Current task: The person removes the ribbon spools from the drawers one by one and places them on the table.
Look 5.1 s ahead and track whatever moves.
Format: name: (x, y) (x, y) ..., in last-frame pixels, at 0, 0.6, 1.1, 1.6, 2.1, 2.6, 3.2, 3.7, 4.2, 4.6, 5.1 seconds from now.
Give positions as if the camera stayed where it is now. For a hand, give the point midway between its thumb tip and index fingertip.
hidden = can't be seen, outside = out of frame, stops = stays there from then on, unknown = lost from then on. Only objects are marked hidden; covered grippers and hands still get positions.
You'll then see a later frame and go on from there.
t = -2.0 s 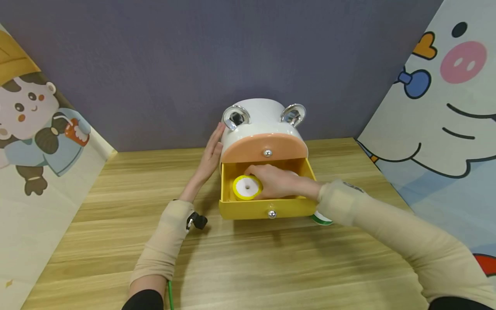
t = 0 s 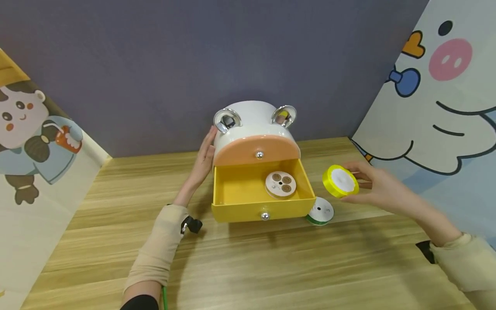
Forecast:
yellow ribbon spool: (341, 182) (359, 201) (353, 210) (351, 214) (351, 215) (347, 216) stops
right hand: (344, 186) (363, 205) (356, 214) (355, 219) (355, 220) (355, 178) (288, 180) (279, 187) stops

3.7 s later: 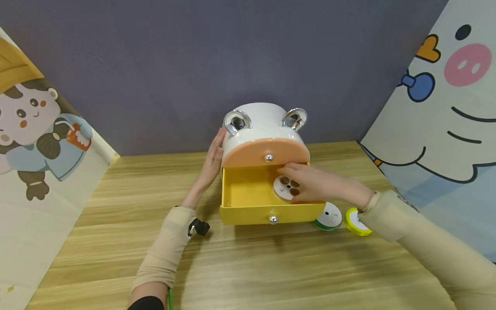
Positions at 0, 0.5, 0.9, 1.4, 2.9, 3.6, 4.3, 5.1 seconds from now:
white ribbon spool with brown circles: (288, 188) (288, 188) (287, 189) (285, 188) (324, 175) (358, 184) (347, 180) (325, 182)
right hand: (287, 190) (290, 191) (288, 191) (287, 191) (325, 179) (358, 190) (347, 185) (327, 189)

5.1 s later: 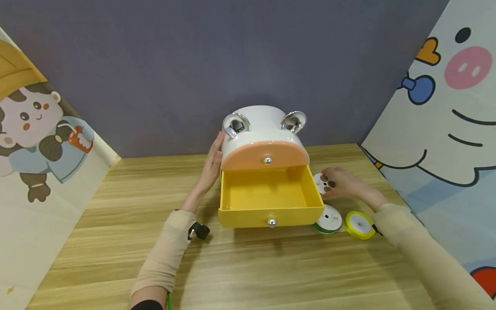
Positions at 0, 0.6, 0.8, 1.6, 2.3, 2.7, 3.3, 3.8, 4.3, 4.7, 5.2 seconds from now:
yellow drawer: (270, 209) (270, 209) (270, 209) (270, 209) (270, 209) (270, 209) (270, 209) (271, 207) (268, 195) (266, 185) (265, 178)
right hand: (327, 192) (324, 192) (323, 193) (326, 188) (336, 204) (298, 241) (267, 239) (267, 227) (265, 213) (263, 199) (261, 188)

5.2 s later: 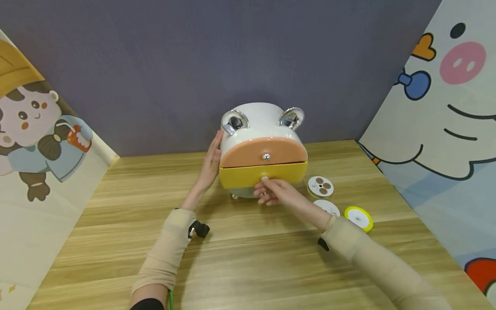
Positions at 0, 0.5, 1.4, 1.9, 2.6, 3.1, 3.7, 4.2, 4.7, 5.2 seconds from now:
gray-green drawer: (255, 192) (255, 192) (255, 192) (255, 192) (261, 190) (262, 191) (262, 196) (263, 201) (264, 208) (266, 215)
right hand: (261, 185) (261, 185) (264, 202) (261, 199) (261, 199) (261, 201) (262, 210) (263, 217) (264, 225) (265, 237)

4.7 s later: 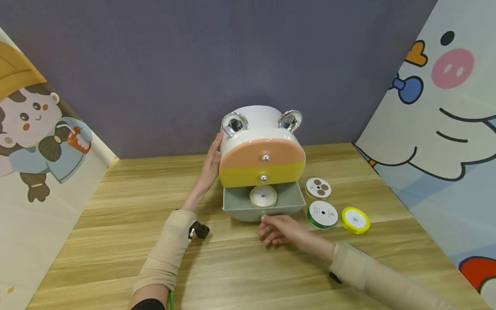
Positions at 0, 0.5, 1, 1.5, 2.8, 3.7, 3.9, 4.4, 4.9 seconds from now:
cream ribbon spool: (263, 196) (263, 196) (263, 196) (263, 196) (263, 205) (263, 203) (267, 200) (289, 198) (324, 183)
gray-green drawer: (263, 208) (265, 215) stops
right hand: (263, 225) (265, 236) (267, 244) (271, 223) (267, 208) (268, 207) (272, 204) (293, 201) (327, 188)

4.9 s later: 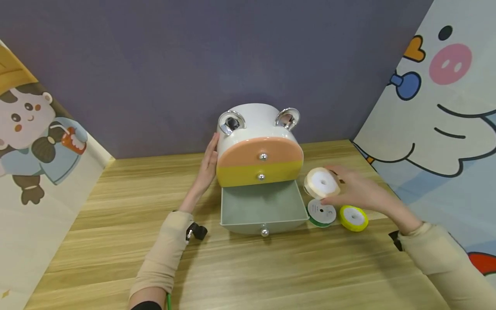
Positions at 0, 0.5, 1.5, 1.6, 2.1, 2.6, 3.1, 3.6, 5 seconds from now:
cream ribbon spool: (322, 183) (346, 177) (347, 186) (347, 186) stops
gray-green drawer: (264, 217) (264, 217) (264, 217) (264, 217) (264, 217) (264, 217) (264, 217) (264, 217) (261, 207)
right hand: (325, 186) (348, 180) (354, 189) (353, 190) (353, 192) (356, 185) (333, 179) (284, 245) (263, 227)

